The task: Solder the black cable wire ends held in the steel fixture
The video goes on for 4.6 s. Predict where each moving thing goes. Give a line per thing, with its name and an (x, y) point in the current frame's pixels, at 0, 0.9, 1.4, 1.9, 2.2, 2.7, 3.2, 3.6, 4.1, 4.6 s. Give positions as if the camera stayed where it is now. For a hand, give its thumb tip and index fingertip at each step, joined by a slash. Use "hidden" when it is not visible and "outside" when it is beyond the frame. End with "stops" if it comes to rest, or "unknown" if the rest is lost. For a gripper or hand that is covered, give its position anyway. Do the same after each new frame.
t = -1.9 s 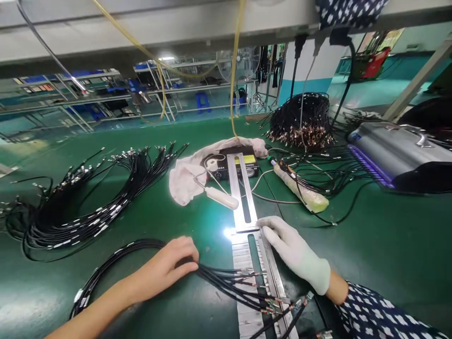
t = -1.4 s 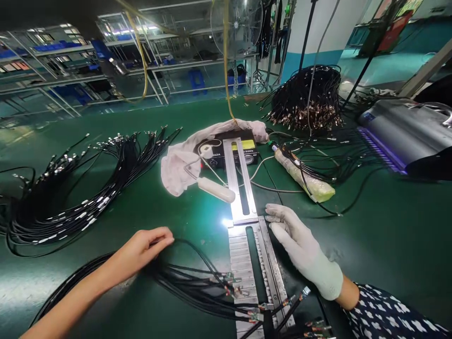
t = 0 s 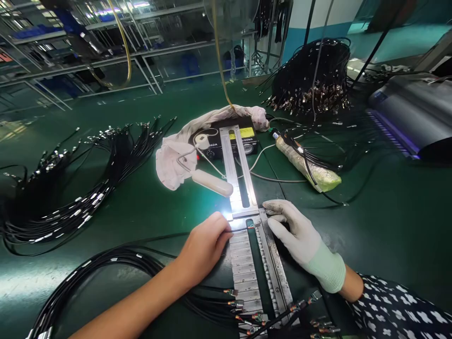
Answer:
black cable: (166, 236) (166, 233) (160, 234) (167, 224) (163, 220) (169, 221) stops
black cable: hidden hidden hidden hidden hidden (161, 258) (178, 238) (181, 234) (182, 235) hidden
left hand: (229, 231)/(229, 238) (227, 233)/(236, 234) (226, 224)/(229, 220) (234, 211)/(229, 210) (234, 205)/(228, 202) (198, 254)/(195, 255) (229, 226)/(237, 226) (228, 226)/(238, 224) (224, 229)/(237, 226) (214, 259)/(224, 249)
right hand: (271, 219)/(265, 207) (271, 218)/(264, 208) (261, 221)/(255, 207) (263, 212)/(256, 199) (260, 206)/(252, 195) (277, 219)/(273, 204) (274, 219)/(269, 209) (274, 220)/(268, 211) (274, 220)/(268, 211) (280, 226)/(272, 219)

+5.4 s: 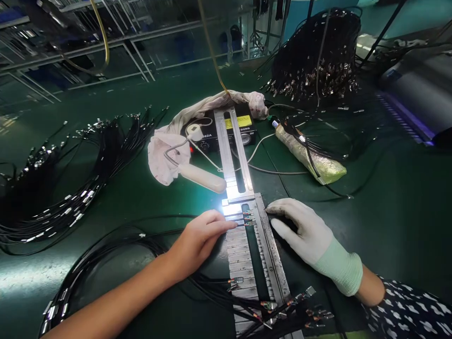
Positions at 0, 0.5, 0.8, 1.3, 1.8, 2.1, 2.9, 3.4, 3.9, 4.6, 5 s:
black cable: hidden hidden hidden (169, 265) (180, 238) (183, 237) (175, 244) hidden hidden hidden hidden
black cable: hidden hidden hidden hidden hidden hidden hidden (176, 257) (182, 247) (184, 240) (184, 242)
left hand: (221, 230)/(239, 227) (223, 232)/(238, 227) (220, 238)/(237, 227) (214, 268)/(215, 275) (232, 234)/(241, 233) (233, 234)/(243, 234) (224, 249)/(237, 233) (217, 258)/(221, 264) (223, 252)/(236, 245) (233, 237)/(241, 239) (219, 253)/(239, 238)
right hand: (275, 220)/(268, 213) (275, 218)/(269, 213) (275, 218)/(268, 215) (276, 227)/(270, 223) (276, 226)/(269, 221) (276, 225)/(270, 220) (275, 226)/(269, 222) stops

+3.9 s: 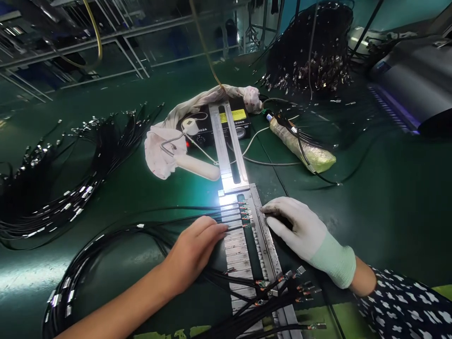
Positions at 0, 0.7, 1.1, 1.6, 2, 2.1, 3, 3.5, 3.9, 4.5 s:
black cable: (180, 234) (182, 228) (182, 230) (178, 236) (175, 241) hidden hidden hidden hidden hidden
black cable: hidden hidden hidden hidden hidden (174, 269) (185, 238) (187, 237) (190, 235) hidden
left hand: (219, 238)/(231, 231) (228, 224)/(236, 226) (216, 240)/(234, 225) (224, 240)/(240, 226) (228, 252)/(242, 237) (220, 275)/(226, 272) (218, 239)/(232, 235) (221, 238)/(233, 236) (210, 246)/(230, 233) (204, 284)/(207, 289)
right hand: (270, 218)/(264, 214) (270, 217)/(264, 212) (269, 216)/(263, 213) (269, 218)/(262, 214) (272, 222)/(264, 219) (272, 223)/(265, 222) (270, 220)/(265, 220) (271, 221)/(264, 219) (271, 221)/(265, 219) (291, 319)/(276, 303)

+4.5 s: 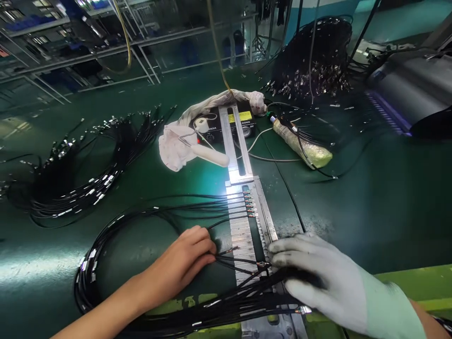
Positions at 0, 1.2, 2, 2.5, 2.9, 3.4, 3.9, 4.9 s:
black cable: (198, 250) (202, 225) hidden hidden hidden hidden hidden hidden
black cable: hidden hidden (194, 254) (201, 236) (200, 229) (203, 227) (203, 229) hidden
left hand: (211, 257)/(214, 263) (225, 228)/(238, 221) (212, 274)/(219, 277) (227, 237)/(235, 232) (222, 228)/(234, 221) (222, 229)/(235, 221) (221, 237)/(234, 228) (229, 237)/(243, 231)
right hand: (287, 282)/(274, 270) (278, 204)/(271, 205) (281, 216)/(275, 218) stops

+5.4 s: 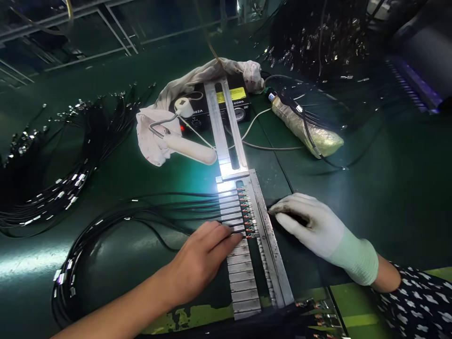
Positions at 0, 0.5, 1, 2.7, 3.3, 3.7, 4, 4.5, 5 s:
bundle of black cables: (66, 272) (66, 272) (66, 272) (72, 275) (77, 233) stops
black cable: (187, 249) (185, 253) (182, 254) (179, 225) stops
black cable: hidden hidden hidden hidden (120, 260) (129, 263) (125, 256) (129, 246) (126, 247)
left hand: (230, 245)/(245, 237) (229, 252)/(244, 240) (220, 260)/(237, 242) (195, 307)/(200, 288) (145, 273)/(156, 270) (219, 239)/(226, 232) (221, 231)/(236, 225) (226, 227)/(243, 221) (232, 230)/(245, 219)
right hand: (278, 215)/(272, 217) (278, 215)/(272, 217) (275, 216)/(269, 212) (257, 189)/(251, 182) (256, 190)/(252, 182) (268, 193)/(260, 178) (269, 191)/(262, 181) (269, 192)/(261, 183) (262, 202)/(258, 185)

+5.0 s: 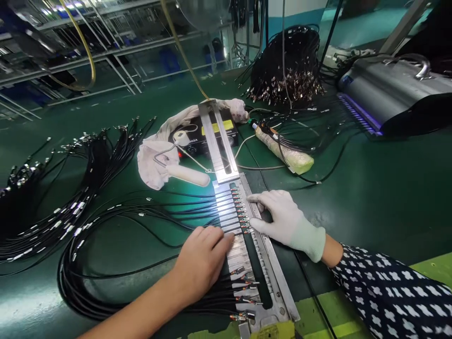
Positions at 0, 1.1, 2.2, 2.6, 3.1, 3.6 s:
black cable: hidden (141, 290) (149, 282) (142, 295) (144, 289) (145, 285)
left hand: (227, 247)/(238, 235) (224, 255)/(228, 260) (224, 256)/(238, 241) (220, 262)/(234, 250) (212, 255)/(219, 249) (210, 264)/(219, 253)
right hand: (253, 217)/(248, 202) (257, 218)/(254, 210) stops

